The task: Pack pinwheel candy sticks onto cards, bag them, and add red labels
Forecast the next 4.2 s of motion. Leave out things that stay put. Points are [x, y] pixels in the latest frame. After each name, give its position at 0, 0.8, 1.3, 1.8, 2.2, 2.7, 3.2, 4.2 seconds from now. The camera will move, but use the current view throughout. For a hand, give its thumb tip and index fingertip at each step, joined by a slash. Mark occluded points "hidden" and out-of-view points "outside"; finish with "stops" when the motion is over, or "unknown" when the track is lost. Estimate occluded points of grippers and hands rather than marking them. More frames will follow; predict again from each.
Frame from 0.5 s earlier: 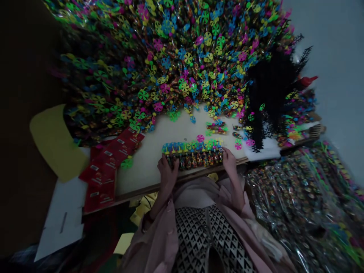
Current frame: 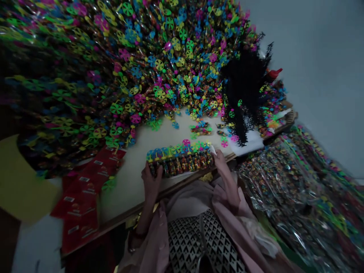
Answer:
row of pinwheel candy sticks: [181, 161] [197, 163] [199, 163] [200, 163] [199, 161] [196, 160] [197, 162] [203, 166]
white slotted card: [185, 163] [198, 170] [202, 169] [204, 166] [202, 162] [201, 165] [202, 170] [206, 174]
clear plastic bag: hidden hidden hidden hidden hidden hidden [238, 140] [245, 143]
left hand: [162, 168]/[150, 161] [168, 152]/[163, 143] [177, 153]/[177, 146] [181, 147]/[183, 142] [183, 138]/[187, 132] [203, 148]/[210, 144] [201, 168]/[208, 163] [239, 133]/[248, 114]

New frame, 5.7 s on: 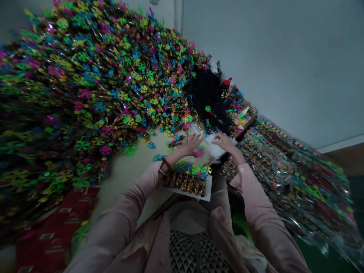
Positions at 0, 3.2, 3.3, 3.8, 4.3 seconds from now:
clear plastic bag: [206, 144] [196, 228] [195, 226] [194, 225] [193, 221]
left hand: [196, 157]/[203, 137] [177, 243]/[180, 244] [181, 240]/[185, 244] [181, 238]/[186, 236] [177, 234]/[183, 231]
right hand: [212, 142]/[213, 140] [208, 225]/[211, 228] [206, 218]/[209, 223] [204, 214]/[205, 216] [205, 208]/[205, 212]

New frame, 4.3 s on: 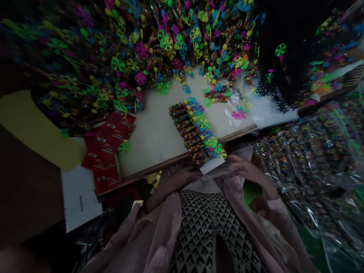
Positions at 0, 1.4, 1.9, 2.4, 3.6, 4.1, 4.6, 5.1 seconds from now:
row of pinwheel candy sticks: [196, 132] [194, 103] [147, 113] [175, 129] [183, 137] [183, 125] stops
white slotted card: [212, 165] [194, 42] [177, 80] [212, 137] [185, 126] [218, 105] [246, 88] [244, 90]
clear plastic bag: [214, 174] [193, 107] [161, 93] [189, 130] [194, 140] [199, 133] [198, 130] [199, 129]
left hand: [197, 178]/[203, 178] [129, 44]/[156, 75] outside/[171, 13] [248, 119]/[238, 124] [221, 162]/[222, 163] [213, 127]/[218, 120] [234, 118]/[233, 118] [246, 112]/[237, 117]
right hand: [231, 170]/[229, 173] [253, 45]/[231, 57] [199, 103]/[190, 110] [233, 132]/[230, 129] [226, 120]/[217, 123] unknown

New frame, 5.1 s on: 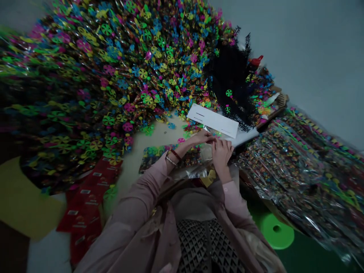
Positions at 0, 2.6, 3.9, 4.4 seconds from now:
row of pinwheel candy sticks: [169, 158] [159, 156] [151, 171] [145, 193]
clear plastic bag: [183, 159] [162, 157] [148, 172] [143, 196]
left hand: [216, 139]/[211, 143] [163, 131]/[165, 132] [178, 192]/[170, 186] [171, 213]/[171, 202]
right hand: [214, 143]/[215, 139] [185, 161]/[180, 159] [186, 165]/[181, 160] unknown

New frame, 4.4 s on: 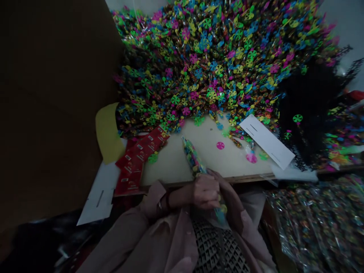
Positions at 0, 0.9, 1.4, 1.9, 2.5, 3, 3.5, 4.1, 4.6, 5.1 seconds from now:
row of pinwheel candy sticks: [202, 176] [209, 161] [198, 158] stops
clear plastic bag: [203, 179] [209, 164] [198, 161] stops
red label strip with yellow backing: [108, 133] [108, 133] [108, 133] [112, 128] [219, 158] [251, 198] [232, 195] [249, 190] [265, 215] [261, 214]
left hand: [216, 208]/[208, 195] [149, 133]/[148, 132] [153, 121]/[143, 119] [127, 120]/[143, 122] [216, 179]/[223, 167] [252, 195]/[252, 197] [239, 185]/[240, 186] [237, 184]/[235, 182] [254, 208]/[251, 195] [255, 208]/[249, 211]

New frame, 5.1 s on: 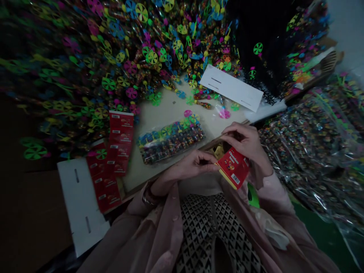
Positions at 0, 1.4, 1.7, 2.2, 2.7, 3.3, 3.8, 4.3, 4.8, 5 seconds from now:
red label strip with yellow backing: [233, 168] [199, 137] [215, 135] [204, 132] [197, 135] [195, 137] [189, 131] [189, 136] [188, 140] [187, 137]
single red label: hidden hidden hidden hidden [199, 152] [204, 154] [209, 145] [200, 148] [203, 150] [208, 150]
left hand: [222, 168]/[220, 172] [210, 156]/[217, 156] [205, 151]/[207, 152] [201, 142]/[206, 146] [196, 136]/[199, 142] [196, 143]/[195, 152] [192, 140]/[197, 140] [188, 138]/[194, 139] [189, 148]/[192, 151] [189, 150]/[193, 150]
right hand: [223, 137]/[224, 134] [215, 152]/[209, 152] [232, 140]/[228, 147] [210, 165]/[204, 161] [196, 162]/[201, 149] [207, 159]/[205, 162] [215, 149]/[216, 151] [204, 160]/[193, 156] [207, 160]/[198, 155] [213, 157]/[209, 155]

